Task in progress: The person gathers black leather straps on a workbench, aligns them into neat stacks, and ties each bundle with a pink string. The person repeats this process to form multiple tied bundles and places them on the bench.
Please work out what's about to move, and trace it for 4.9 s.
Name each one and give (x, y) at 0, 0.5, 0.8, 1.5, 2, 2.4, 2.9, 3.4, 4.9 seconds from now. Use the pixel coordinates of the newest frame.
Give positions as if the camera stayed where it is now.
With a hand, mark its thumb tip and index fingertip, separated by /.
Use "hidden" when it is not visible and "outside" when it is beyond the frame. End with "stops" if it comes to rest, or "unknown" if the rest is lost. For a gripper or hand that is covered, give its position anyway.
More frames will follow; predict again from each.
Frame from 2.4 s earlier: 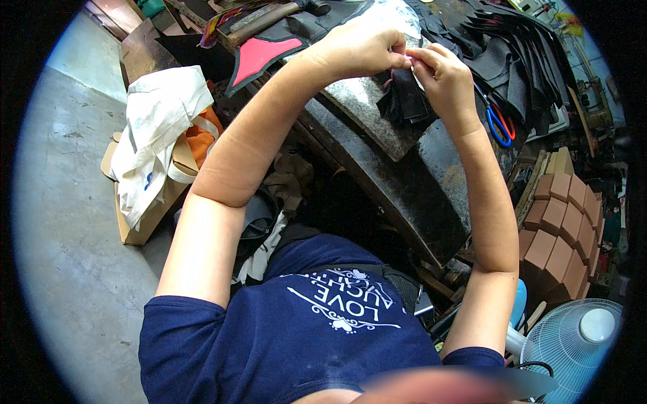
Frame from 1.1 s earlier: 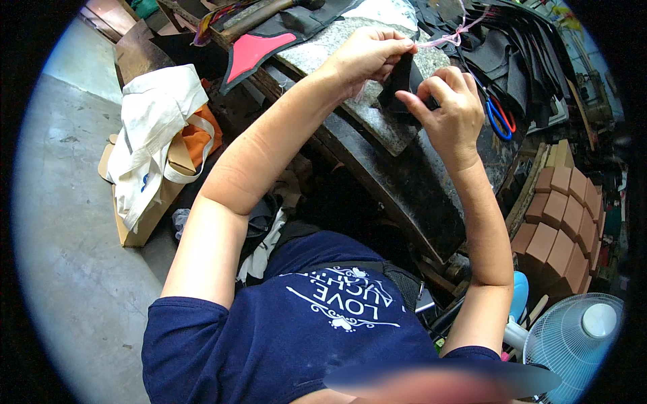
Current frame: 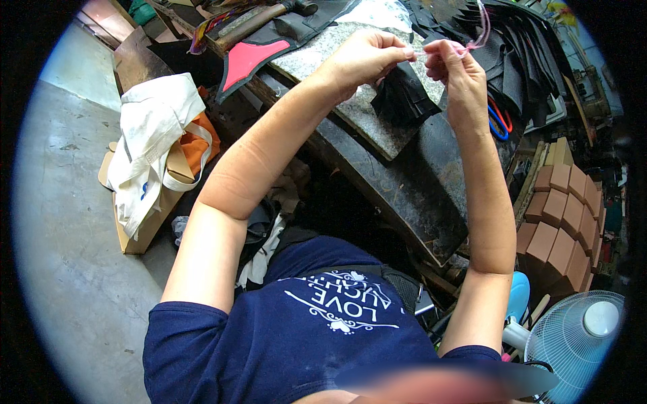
bundle of black leather straps: (404, 93) (405, 81) (412, 97) (407, 109) (409, 107) (410, 108) (413, 110) (411, 110) hidden
pink string: (463, 49) (447, 88) (461, 36) (400, 58) (409, 82) (409, 81) (412, 81) (408, 86) hidden
left hand: (410, 53)/(410, 60) (383, 70)/(368, 71) (416, 78)/(415, 74) (401, 74)/(396, 75) (405, 73)/(397, 75) (409, 83)/(403, 85) (413, 74)/(408, 75) (409, 76)/(412, 83) (424, 180)/(435, 168)
right hand: (446, 44)/(427, 48) (469, 74)/(456, 86) (448, 36)/(430, 51) (412, 83)/(411, 63) (418, 80)/(413, 72) (412, 80)/(410, 71) (415, 80)/(413, 75) (414, 85)/(423, 86) (578, 171)/(586, 166)

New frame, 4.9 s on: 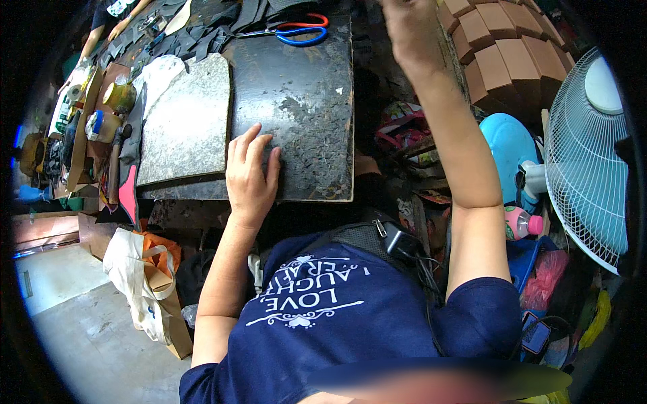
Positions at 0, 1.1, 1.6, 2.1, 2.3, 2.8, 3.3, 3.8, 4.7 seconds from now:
left hand: (274, 150)/(268, 136) (266, 167)/(266, 156) (268, 161)/(268, 154) (271, 156)/(270, 151) (273, 155)/(271, 149) (267, 151)/(266, 141) (239, 162)/(234, 148) (243, 183)/(240, 157) (253, 175)/(250, 153)
right hand: outside (354, 37)/(355, 42) (361, 69)/(361, 69) (393, 4)/outside (292, 56)/(285, 36) (271, 84)/(263, 64) (274, 99)/(264, 81) (270, 124)/(254, 99) (341, 71)/(347, 66)

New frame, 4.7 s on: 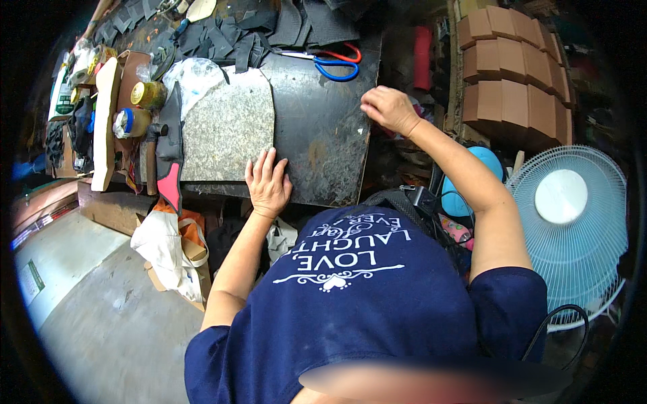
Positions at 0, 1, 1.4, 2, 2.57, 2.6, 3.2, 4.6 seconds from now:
left hand: (284, 176)/(283, 159) (371, 142)/(369, 135) (378, 115)/(372, 111) (392, 102)/(387, 94) (433, 44)/(431, 39) (435, 42)/(433, 38) (448, 32)/(444, 29) (416, 52)/(412, 53)
right hand: (363, 108)/(368, 103) (384, 130)/(381, 137) (388, 105)/(386, 107) (401, 90)/(402, 93) (440, 43)/(438, 46) (442, 42)/(440, 46) (423, 21)/(421, 26) (358, 26)/(355, 25)

